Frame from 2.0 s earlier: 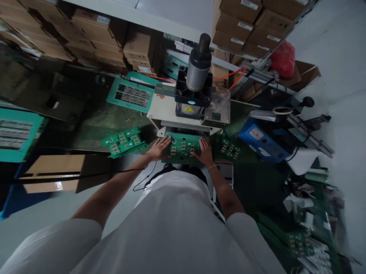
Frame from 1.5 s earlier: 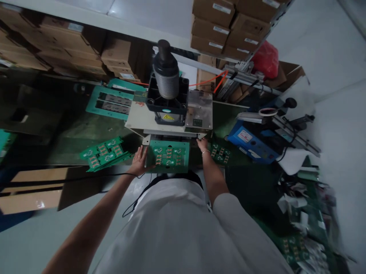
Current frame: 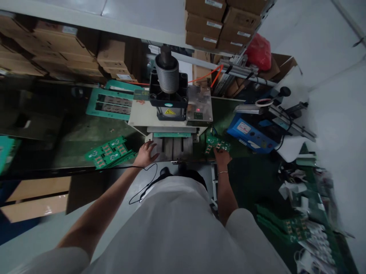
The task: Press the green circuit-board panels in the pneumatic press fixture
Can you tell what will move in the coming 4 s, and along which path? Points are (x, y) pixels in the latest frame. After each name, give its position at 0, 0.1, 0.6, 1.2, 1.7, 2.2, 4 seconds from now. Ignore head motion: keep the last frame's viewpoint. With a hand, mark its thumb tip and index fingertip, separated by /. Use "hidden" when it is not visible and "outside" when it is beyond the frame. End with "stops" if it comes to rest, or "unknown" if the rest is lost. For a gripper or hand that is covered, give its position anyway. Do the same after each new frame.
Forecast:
green circuit-board panel: hidden hidden hidden (174, 151) (120, 149) (108, 152) (108, 152)
green circuit-board panel: (217, 146) (216, 146) (214, 150) (213, 152) (195, 153) (173, 151) (172, 141)
left hand: (158, 153)/(157, 144) (159, 152)/(158, 143) (164, 146)/(165, 138) (172, 162)/(178, 146) (123, 160)/(119, 142) (138, 158)/(136, 142) (162, 166)/(159, 145)
right hand: (215, 149)/(217, 152) (213, 150)/(216, 154) (209, 153)/(212, 157) (207, 155)/(211, 158) (190, 154)/(194, 158) (170, 152)/(177, 152) (218, 140)/(221, 141)

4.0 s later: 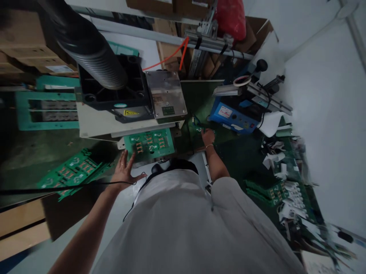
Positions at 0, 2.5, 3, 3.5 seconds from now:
green circuit-board panel: (149, 143) (147, 153) (111, 165) (59, 182)
green circuit-board panel: (201, 128) (177, 150) (175, 148) (148, 153)
left hand: (144, 172)/(133, 152) (150, 169)/(152, 147) unknown
right hand: (200, 130)/(204, 131) (176, 151)/(179, 156) (175, 152)/(178, 156) (150, 158)/(157, 156)

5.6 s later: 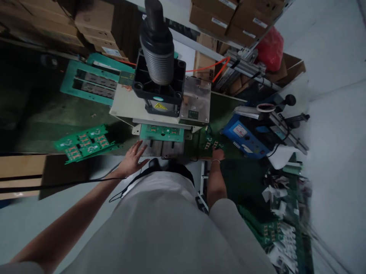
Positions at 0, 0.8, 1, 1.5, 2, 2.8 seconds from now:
green circuit-board panel: (162, 132) hidden hidden hidden (163, 148) (88, 144)
green circuit-board panel: (213, 145) (213, 145) (216, 145) (208, 148) (205, 152) (175, 149)
left hand: (147, 159)/(147, 144) (145, 155)/(145, 143) (147, 150)/(148, 139) (153, 144)/(155, 135) (158, 157)/(165, 142) (96, 150)/(89, 134)

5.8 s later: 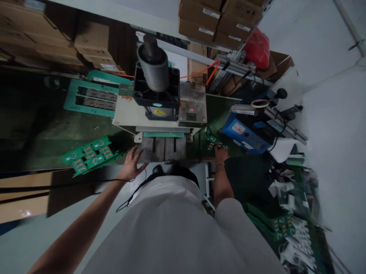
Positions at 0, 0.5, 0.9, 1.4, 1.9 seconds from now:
green circuit-board panel: hidden hidden hidden (164, 153) (101, 152)
green circuit-board panel: (216, 145) (210, 147) (208, 150) (206, 154) (190, 151)
left hand: (147, 163)/(144, 149) (150, 151)/(149, 139) (157, 149)/(158, 138) (162, 163)/(169, 148) (115, 160)/(111, 141)

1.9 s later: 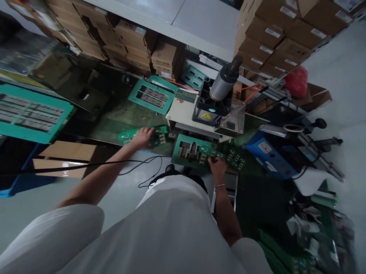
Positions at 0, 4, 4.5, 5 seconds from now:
green circuit-board panel: (150, 136) (126, 138) stops
green circuit-board panel: (213, 156) hidden (190, 151) (189, 151)
left hand: (154, 146)/(156, 130) (180, 147)/(187, 139) (188, 159)/(194, 145) (189, 158)/(193, 145)

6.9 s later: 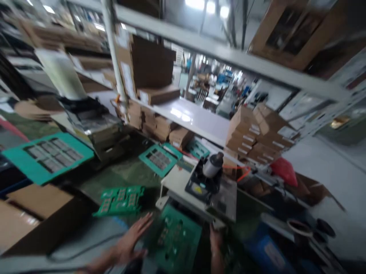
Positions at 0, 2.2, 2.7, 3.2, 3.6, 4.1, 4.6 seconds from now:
green circuit-board panel: (176, 240) (176, 240) (176, 240) (176, 240) (181, 233) (175, 229) (131, 200)
green circuit-board panel: hidden hidden (252, 259) (252, 259) (249, 261) (233, 265) (181, 235)
left hand: (142, 255)/(156, 223) (150, 236)/(158, 227) (163, 237)/(167, 227) (168, 255)/(174, 236) (171, 250)/(182, 230) (164, 240)/(178, 214) (127, 211)/(133, 193)

